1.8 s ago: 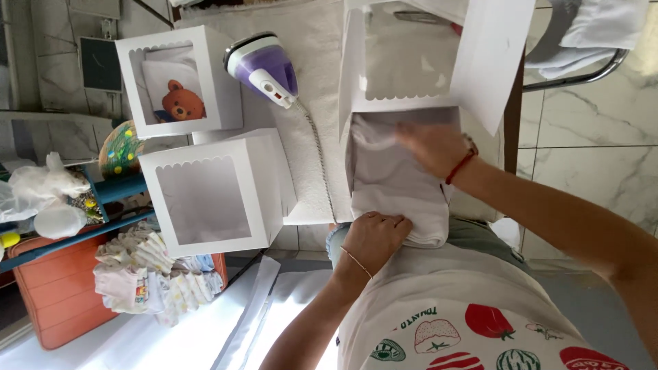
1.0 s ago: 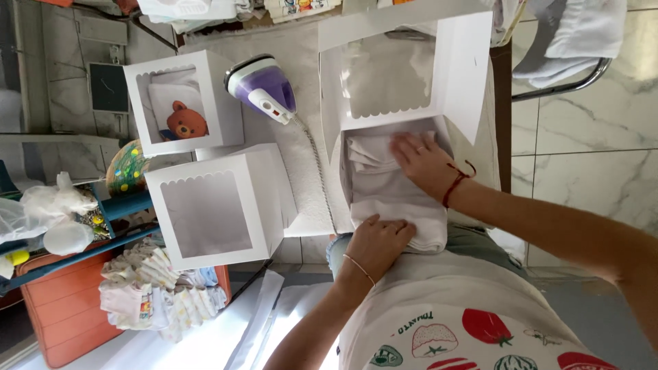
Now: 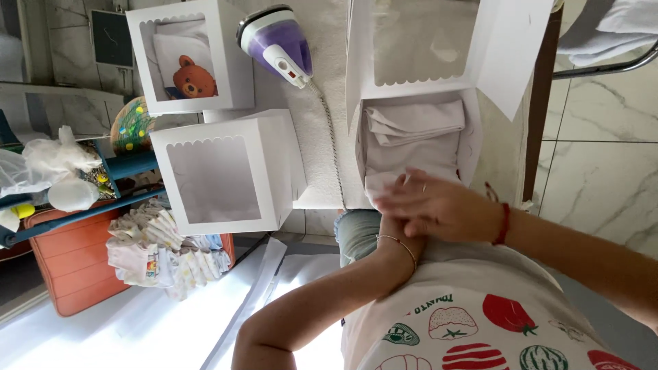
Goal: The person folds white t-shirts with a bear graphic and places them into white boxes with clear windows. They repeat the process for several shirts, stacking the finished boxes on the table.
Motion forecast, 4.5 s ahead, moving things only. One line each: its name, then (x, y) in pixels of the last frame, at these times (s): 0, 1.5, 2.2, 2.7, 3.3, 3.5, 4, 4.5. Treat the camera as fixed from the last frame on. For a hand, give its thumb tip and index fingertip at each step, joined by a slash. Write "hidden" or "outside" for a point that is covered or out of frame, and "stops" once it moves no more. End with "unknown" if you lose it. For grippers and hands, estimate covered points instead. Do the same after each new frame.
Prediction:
white bear t-shirt: (413, 159) (423, 171) (418, 161) (417, 147) (425, 143) (425, 139) (415, 141) (413, 140)
left hand: (421, 219)/(423, 220) (387, 121)/(388, 128) (404, 126)/(388, 121) (408, 195)/(417, 177) (406, 109)/(407, 106) (408, 125)/(413, 118) (384, 141)/(388, 111) (378, 161)/(375, 129)
right hand: (402, 232)/(379, 212) (460, 128)/(446, 117) (449, 125)/(443, 123) (409, 161)/(395, 163) (437, 111)/(437, 97) (450, 129)/(443, 105) (446, 136)/(437, 119) (445, 164)/(444, 165)

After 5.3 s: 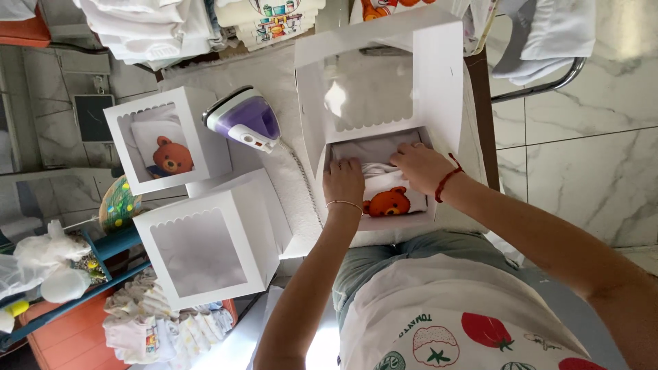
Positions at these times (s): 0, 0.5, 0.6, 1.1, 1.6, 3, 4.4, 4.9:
white window box: (377, 134) (377, 134) (377, 134) (377, 134) (382, 130) (388, 198) (104, 198) (116, 140)
white bear t-shirt: (385, 185) (383, 181) (381, 181) (385, 175) (386, 183) (386, 183) (99, 215) (103, 150)
left hand: (357, 170)/(351, 166) (353, 163)/(352, 158) (357, 168)/(351, 152) (374, 188)/(355, 163) (316, 142)/(284, 81) (357, 229)/(326, 207) (64, 272)/(71, 254) (72, 193)/(92, 182)
right hand: (402, 175)/(397, 163) (399, 163)/(397, 155) (401, 170)/(395, 155) (406, 186)/(412, 176) (440, 126)/(441, 70) (422, 241)/(413, 215) (193, 259)/(184, 200) (146, 198)/(161, 181)

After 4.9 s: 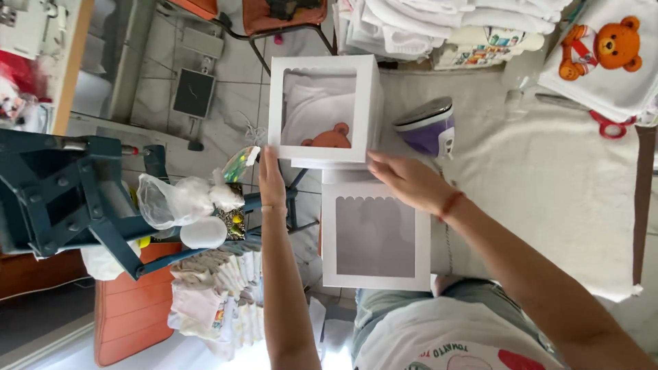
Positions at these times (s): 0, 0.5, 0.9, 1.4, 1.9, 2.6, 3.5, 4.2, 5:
white window box: (376, 234) (421, 244) (560, 245) (606, 236) (613, 227) (600, 225) (657, 231) (598, 208) (517, 189)
left hand: (272, 145)/(268, 142) (374, 283)/(359, 254) (539, 315)/(525, 275) (572, 281)/(623, 263) (624, 275)/(608, 233) (598, 258)/(582, 217) outside (594, 215)/(566, 195) (494, 234)/(477, 214)
right hand: (374, 165)/(368, 156) (468, 231)/(472, 194) (637, 211)/(589, 209) outside (637, 255)/outside (621, 260)/outside outside/(644, 183) (603, 172)/(580, 173) (613, 91)/(616, 105)

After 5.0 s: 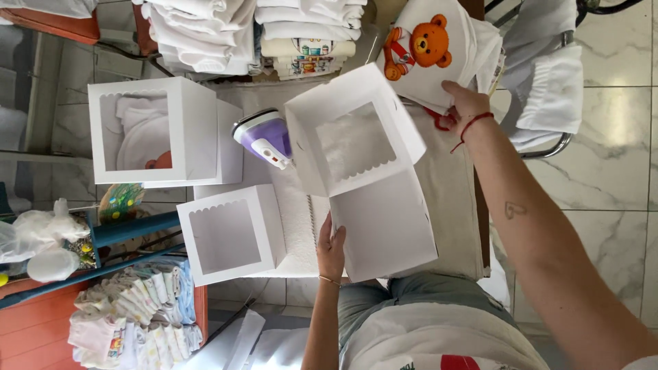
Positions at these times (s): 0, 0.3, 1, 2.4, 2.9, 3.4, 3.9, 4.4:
white window box: (365, 185) (367, 183) (370, 172) (381, 179) stops
white bear t-shirt: (427, 49) (423, 52) (529, 119) (376, 230) (376, 230) (382, 226) stops
left hand: (342, 231)/(329, 212) (336, 230)/(328, 215) (338, 235)/(328, 219) (334, 234)/(330, 219) (343, 238)/(329, 220) (357, 271)/(331, 231) (371, 261)/(374, 263) (349, 231)/(342, 235)
right hand: (441, 83)/(454, 95) (445, 65)/(451, 74) (587, 175)/(576, 173) (413, 247)/(419, 197) (410, 247)/(384, 218) (361, 252)/(355, 250) (411, 220)/(398, 202) (436, 207)/(437, 211)

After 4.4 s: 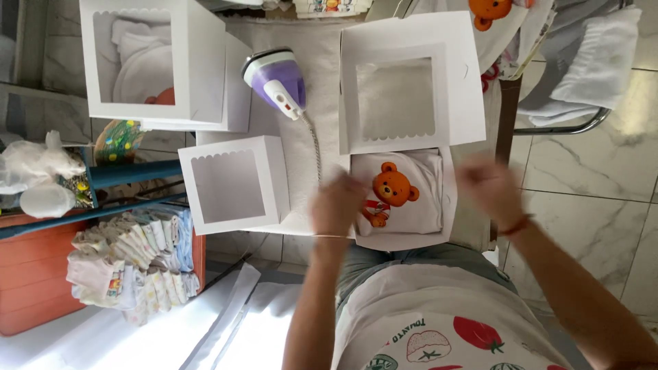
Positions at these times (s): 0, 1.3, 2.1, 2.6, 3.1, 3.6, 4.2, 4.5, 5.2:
white window box: (403, 144) (399, 199) (71, 53) (103, 50) stops
white bear t-shirt: (399, 193) (397, 199) (50, 51) (88, 42) stops
white window box: (233, 185) (233, 185) (233, 185) (233, 185) (320, 180) (393, 191) (393, 189) (399, 188) (414, 162)
left hand: (362, 192)/(354, 196) (365, 234)/(343, 203) outside/(13, 119) (182, 190)/(174, 182) (292, 263)/(241, 232) (356, 211)/(330, 186) (358, 234)/(320, 207) (363, 269)/(342, 232) (308, 149)/(363, 144)
right hand: (457, 174)/(458, 179) (446, 219)/(446, 196) (180, 140)/(182, 101) (266, 161)/(270, 154) (391, 203)/(386, 183) (425, 219)/(444, 163) (412, 205)/(395, 150) (443, 94)/(435, 77) (546, 53)/(539, 44)

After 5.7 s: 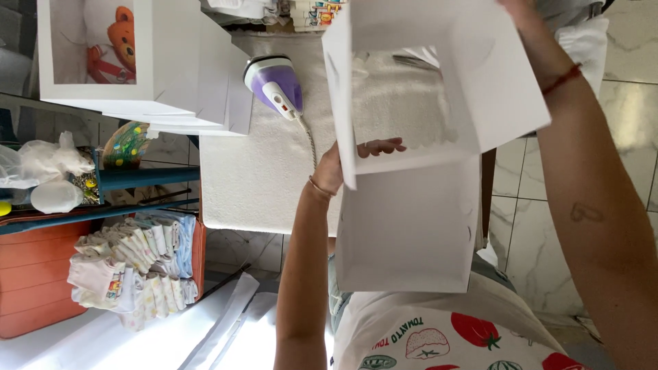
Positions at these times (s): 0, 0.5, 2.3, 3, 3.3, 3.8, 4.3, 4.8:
white window box: (411, 164) (392, 153) (373, 126) stops
white bear t-shirt: (456, 24) (456, 24) (412, 180) (399, 191) (394, 184) (390, 177) stops
left hand: (349, 131)/(373, 155) (365, 209)/(339, 161) (336, 196)/(368, 185) (375, 200)/(354, 180) (365, 194)/(345, 166) (369, 189)/(365, 163) (373, 201)/(367, 164) (364, 191)/(354, 170)
right hand: (507, 15)/(456, 20) (482, 29)/(433, 52) (410, 209)/(406, 202) (430, 184)/(432, 172) (423, 182)/(428, 157) (419, 184)/(406, 165) (425, 205)/(410, 168) (418, 192)/(408, 160)

